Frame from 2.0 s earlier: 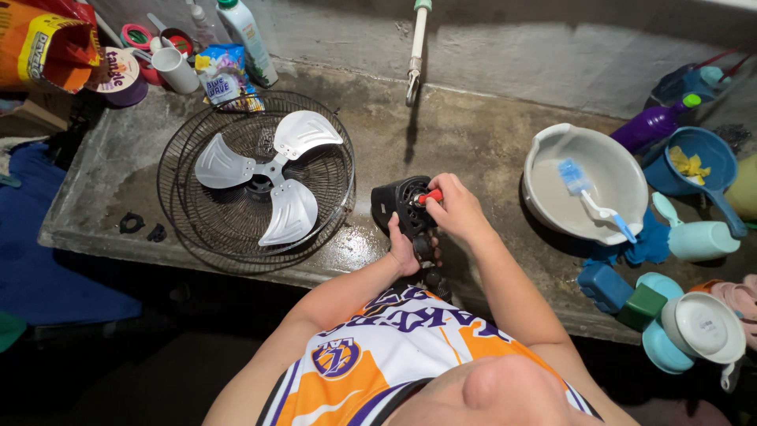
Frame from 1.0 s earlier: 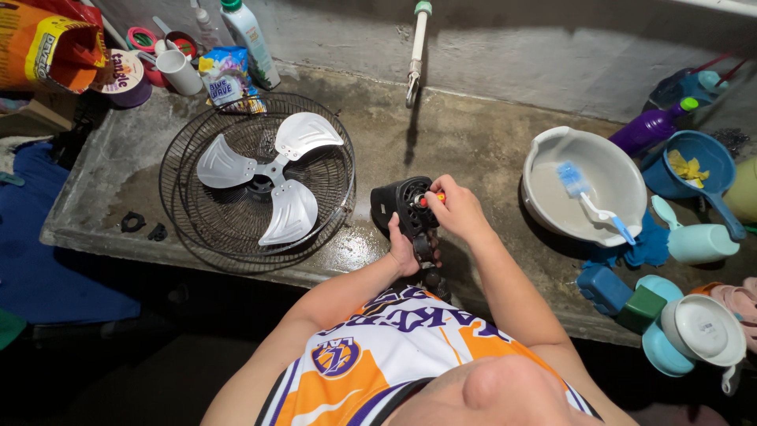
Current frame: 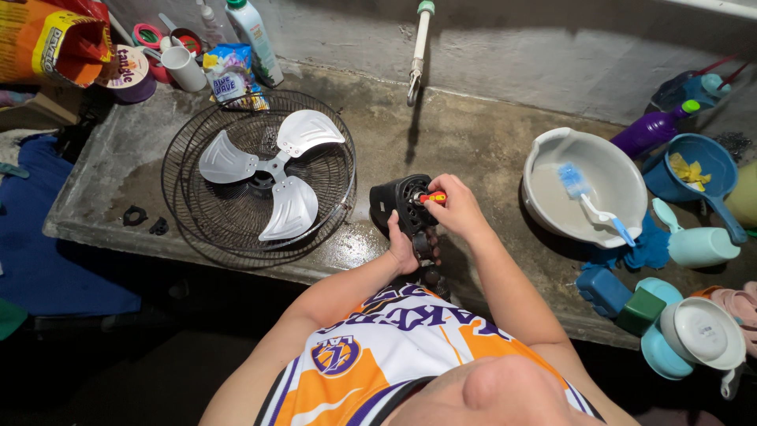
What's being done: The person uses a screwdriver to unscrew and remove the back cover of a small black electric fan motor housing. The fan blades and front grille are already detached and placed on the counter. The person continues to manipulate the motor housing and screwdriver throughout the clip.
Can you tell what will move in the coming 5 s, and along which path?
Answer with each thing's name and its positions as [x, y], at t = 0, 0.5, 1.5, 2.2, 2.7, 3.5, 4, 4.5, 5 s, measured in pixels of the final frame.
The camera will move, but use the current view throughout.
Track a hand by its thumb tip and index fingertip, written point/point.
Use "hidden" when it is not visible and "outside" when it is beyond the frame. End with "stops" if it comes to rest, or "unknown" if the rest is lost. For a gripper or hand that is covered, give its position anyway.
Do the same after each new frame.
left hand: [391, 209]/[430, 232] [391, 210]/[432, 230] [391, 210]/[429, 232] [391, 210]/[430, 231] [391, 211]/[432, 229] [391, 213]/[434, 229] [392, 214]/[428, 215] stops
right hand: [426, 202]/[433, 187] [430, 195]/[439, 188] [435, 200]/[439, 186] [447, 205]/[429, 188] [431, 199]/[438, 184] [430, 209]/[428, 202] [411, 209]/[414, 200] stops

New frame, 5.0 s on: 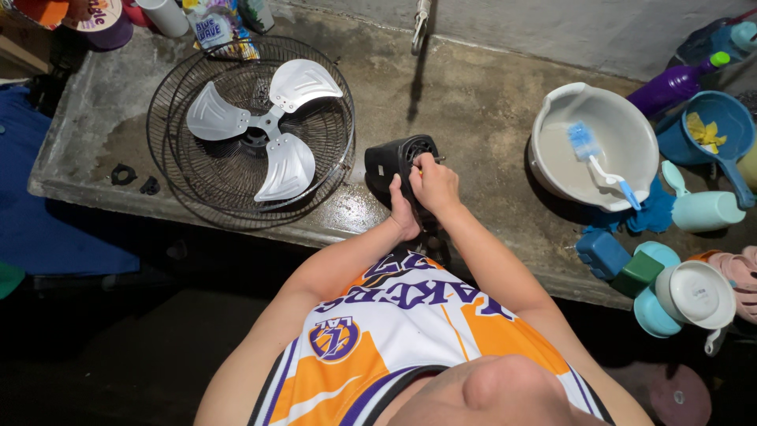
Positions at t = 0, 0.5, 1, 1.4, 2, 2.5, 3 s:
red and yellow screwdriver: hidden [419, 169] [426, 172] [431, 170] [438, 178] hidden hidden
left hand: [394, 176]/[433, 180] [398, 173]/[436, 180] [410, 191]/[401, 216] [423, 187]/[421, 171] [420, 176]/[417, 172] [420, 176]/[415, 170] [403, 179]/[397, 174]
right hand: [414, 169]/[419, 163] [415, 167]/[420, 161] [418, 169]/[422, 163] [418, 168]/[423, 170] [429, 177]/[428, 178] [422, 230]/[425, 221] [418, 225]/[420, 220]

